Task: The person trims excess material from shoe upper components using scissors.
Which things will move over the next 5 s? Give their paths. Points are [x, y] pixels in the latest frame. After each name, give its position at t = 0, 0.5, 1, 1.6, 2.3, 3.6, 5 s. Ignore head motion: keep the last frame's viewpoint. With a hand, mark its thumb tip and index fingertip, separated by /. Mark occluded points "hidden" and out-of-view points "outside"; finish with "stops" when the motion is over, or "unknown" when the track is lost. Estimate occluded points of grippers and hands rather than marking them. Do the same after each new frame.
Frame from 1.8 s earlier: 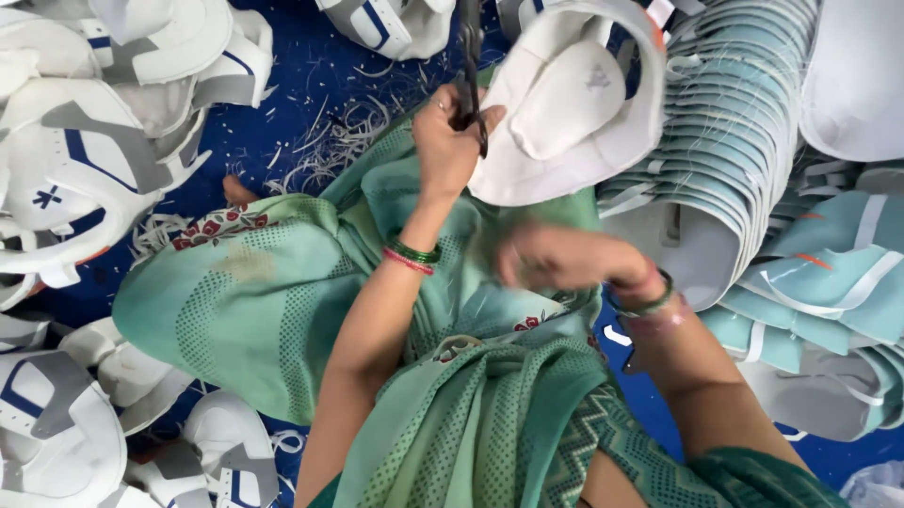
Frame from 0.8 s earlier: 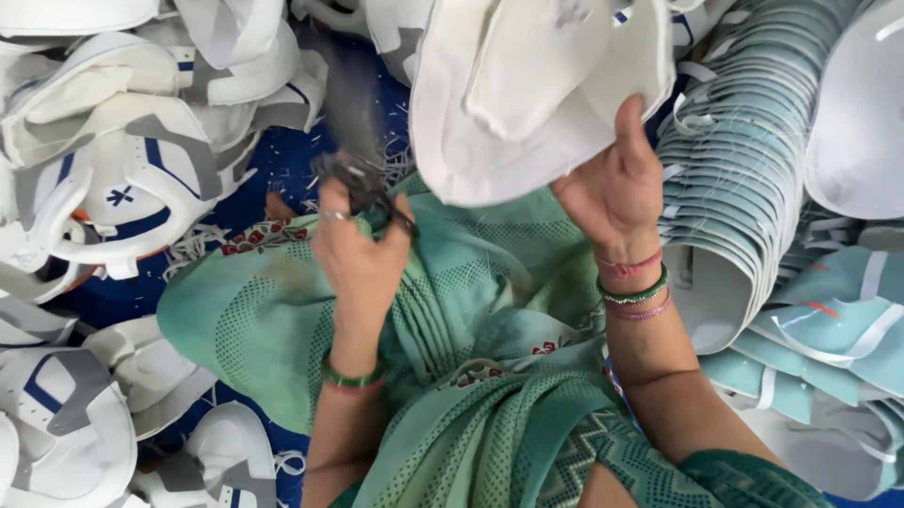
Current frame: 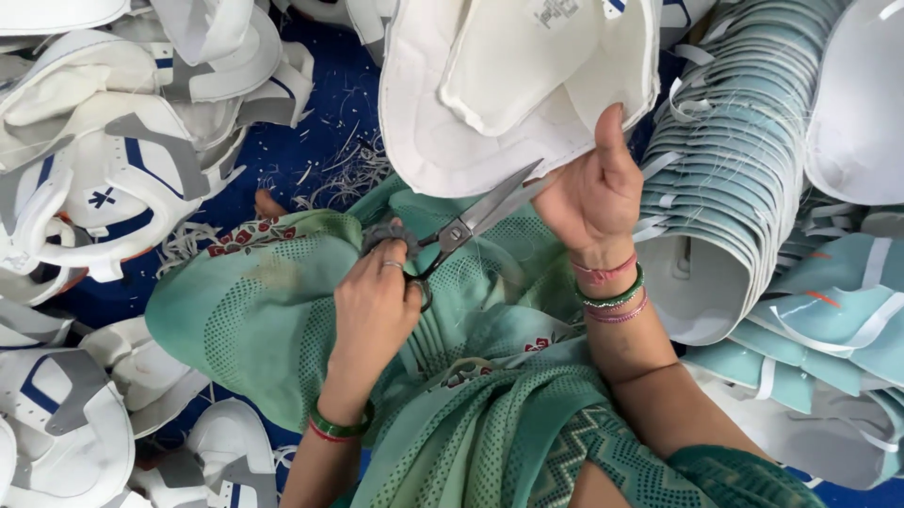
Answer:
large metal scissors: [455, 234] [451, 240] [450, 243] [334, 189] [428, 227] outside [447, 192]
white shoe upper with grey and navy trim: [516, 78] [529, 75] [513, 79] [493, 104] [588, 99] hidden hidden
white shoe upper with grey and navy trim: [367, 20] [367, 20] [367, 20] [367, 20] [367, 20] [367, 20] [561, 136]
left hand: [407, 282]/[401, 242] [411, 281]/[399, 251] [408, 279]/[403, 257] [411, 228]/[390, 217] [409, 283]/[380, 247] outside [470, 253]/[463, 227]
right hand: [620, 113]/[572, 74] [628, 117]/[577, 63] [605, 123]/[558, 78] [621, 159]/[540, 121] [561, 165]/[566, 146] [441, 94]/[447, 73] [611, 154]/[581, 154]

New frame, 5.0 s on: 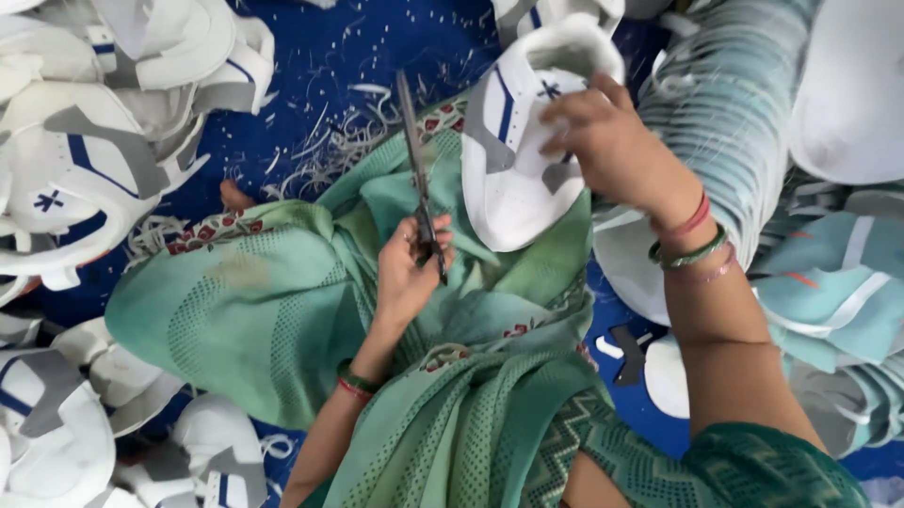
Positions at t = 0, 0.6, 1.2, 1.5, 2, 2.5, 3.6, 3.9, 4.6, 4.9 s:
large metal scissors: [421, 190] [445, 194] [441, 200] [453, 192] [449, 196] [456, 187] [444, 148] [472, 123] [416, 182] [427, 180]
white shoe upper with grey and navy trim: [530, 134] [508, 131] [520, 130] [528, 126] [525, 126] [526, 127] [591, 130] [551, 118] [536, 111] [540, 110]
left hand: [448, 251]/[439, 225] [435, 249]/[422, 212] [388, 225]/[389, 194] [400, 212]/[404, 196] [396, 228]/[396, 196] [409, 228]/[409, 203] [495, 208]/[477, 188] [470, 181]/[456, 173] [360, 207]/[360, 179] [367, 200]/[369, 187]
right hand: [584, 146]/[555, 147] [502, 159]/[506, 125] [551, 172]/[544, 162] [594, 129]/[595, 120] [560, 161]/[557, 151] [701, 120]/[715, 109] [678, 130]/[683, 107] [568, 160]/[565, 139] [523, 125]/[522, 128] [524, 127]/[524, 132]

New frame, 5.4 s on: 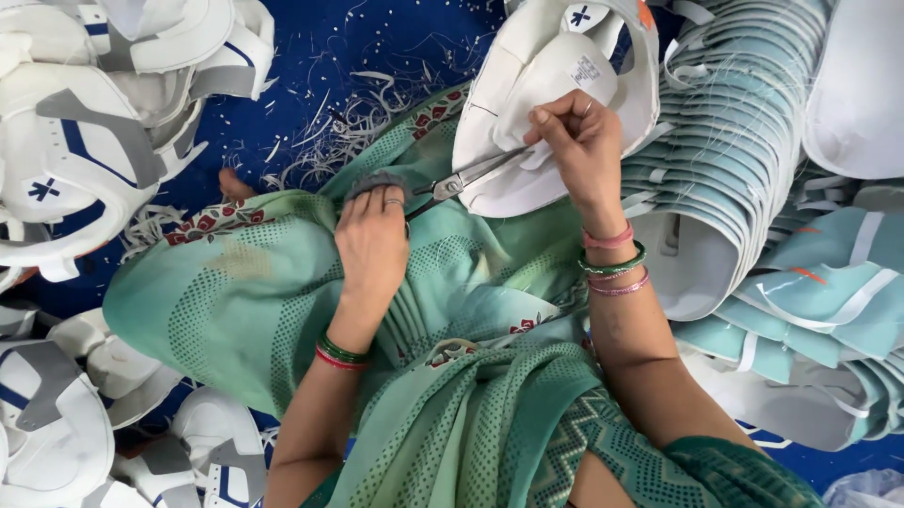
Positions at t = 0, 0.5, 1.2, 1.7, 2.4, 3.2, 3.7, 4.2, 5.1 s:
large metal scissors: [448, 186] [424, 93] [433, 91] [424, 78] [417, 64] [356, 61] [259, 109] [143, 138] [383, 230]
white shoe upper with grey and navy trim: [554, 99] [541, 104] [543, 122] [557, 125] [573, 105] [530, 76] [506, 41] [409, 89] [481, 65]
left hand: [391, 215]/[394, 191] [473, 153]/[439, 122] [467, 151]/[453, 137] [488, 139]/[467, 124] [494, 115]/[475, 103] [443, 112]/[424, 98] [401, 140]/[371, 128] [299, 162]/[266, 153] [312, 275]/[313, 245]
right hand: [539, 112]/[538, 119] [512, 204]/[508, 201] [513, 173]/[516, 162] [510, 201]/[508, 162] [544, 173]/[545, 155] [543, 328]/[550, 346] [442, 202]/[444, 181] [574, 161]/[522, 122] [536, 132]/[532, 100]

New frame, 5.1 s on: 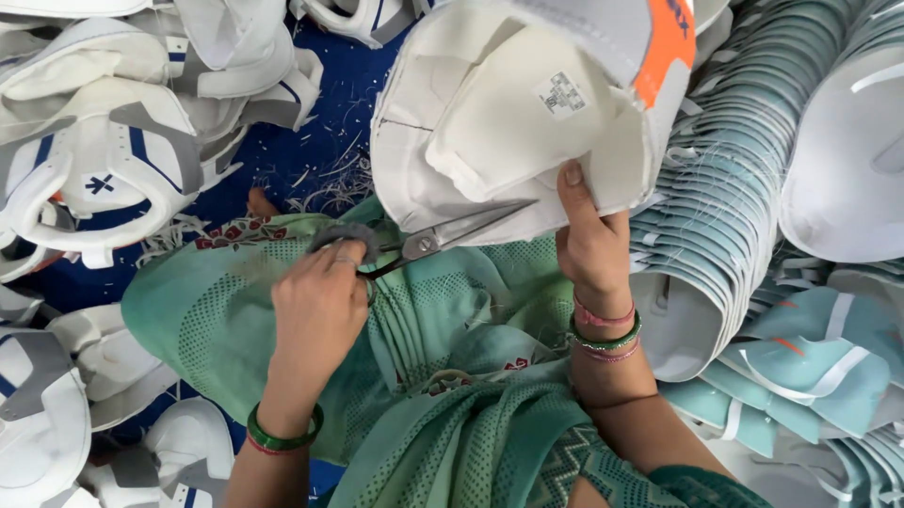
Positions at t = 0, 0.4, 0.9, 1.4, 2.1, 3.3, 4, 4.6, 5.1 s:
large metal scissors: [421, 244] [421, 250] [329, 220] [357, 217] [362, 211] [409, 198] [420, 195] [516, 54] [526, 69]
white shoe upper with grey and navy trim: [525, 113] [528, 114] [509, 123] [525, 116] [484, 315] hidden hidden hidden hidden
white shoe upper with grey and navy trim: hidden hidden hidden hidden hidden [634, 2] [629, 87] [653, 77] [647, 142]
left hand: [350, 278]/[357, 249] [349, 279]/[357, 246] [390, 252]/[363, 226] [400, 258]/[384, 247] [392, 253]/[417, 249] [433, 267]/[430, 228] [437, 258]/[438, 228] [496, 125]/[492, 121] [500, 134]/[495, 124]
right hand: [570, 172]/[568, 146] [573, 171]/[573, 141] [563, 172]/[560, 140] [627, 141]/[506, 110] [521, 302]/[478, 299] [684, 91]/[652, 81] [654, 208]/[623, 180] [695, 196]/[662, 165] [708, 232]/[671, 208]

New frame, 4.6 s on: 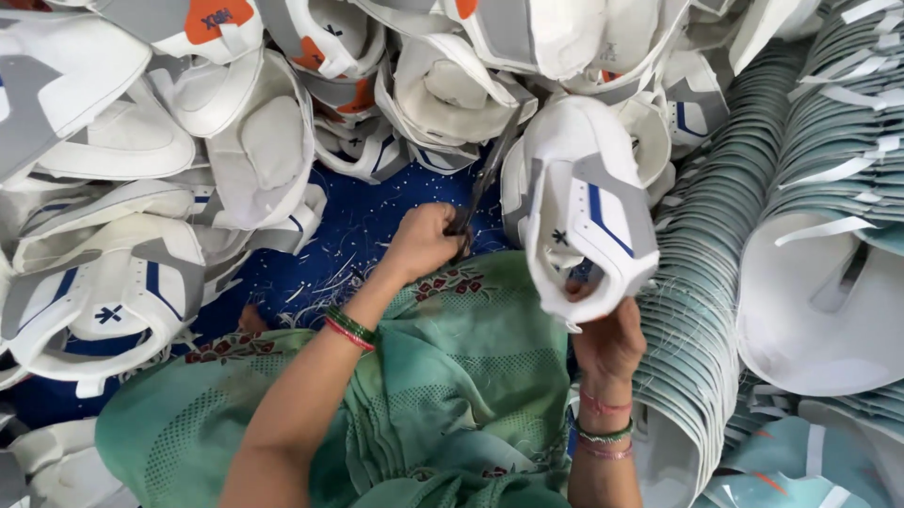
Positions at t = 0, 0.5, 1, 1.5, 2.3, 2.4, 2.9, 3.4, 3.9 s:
large metal scissors: [480, 186] [489, 197] [532, 196] [498, 251] [472, 270] [454, 273] [455, 282] [448, 317] [459, 310]
white shoe upper with grey and navy trim: [586, 209] [589, 255] [600, 295] [642, 310] [573, 339] [528, 297] [531, 283] stops
left hand: [465, 240]/[462, 236] [469, 246]/[464, 238] [495, 246]/[497, 238] [470, 303]/[486, 286] [519, 336]/[508, 319] [494, 309]/[482, 304] [472, 328]/[456, 301] [392, 336]/[407, 296] [408, 311]/[417, 293]
right hand: [630, 301]/[601, 275] [646, 332]/[615, 310] [655, 364]/[629, 341] [706, 397]/[677, 370] [691, 288]/[678, 281] [649, 292]/[648, 292] [535, 334]/[531, 321] [551, 306]/[552, 304] [538, 307]/[538, 306]

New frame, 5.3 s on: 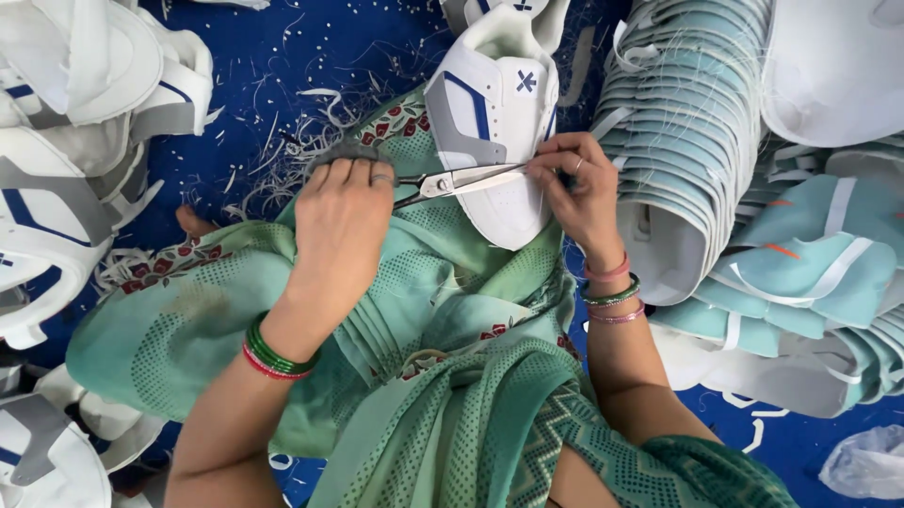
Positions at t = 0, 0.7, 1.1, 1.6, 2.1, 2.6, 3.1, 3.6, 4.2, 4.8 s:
large metal scissors: [438, 183] [364, 165] [397, 187] [417, 109] [385, 200] [386, 206] [408, 222] [366, 108] [353, 115] [280, 137]
white shoe upper with grey and navy trim: [494, 127] [481, 127] [539, 110] [501, 109] [492, 112] [489, 115] [487, 117] [487, 115] [473, 120] [462, 114]
left hand: [371, 198]/[380, 171] [384, 225]/[360, 223] [459, 246]/[420, 205] [441, 180]/[418, 170] [357, 245]/[332, 214] [338, 244]/[335, 223] [363, 261]/[359, 247] [422, 177]/[382, 163] [417, 177]/[396, 164] [386, 199]/[362, 179]
right hand: [536, 170]/[535, 163] [457, 146]/[486, 79] [569, 114]/[592, 62] [543, 140]/[549, 119] [471, 136]/[470, 128] [476, 134]/[478, 138] [478, 126]/[479, 130] [497, 316]/[483, 314] [439, 171]/[444, 175] [555, 158]/[504, 123]

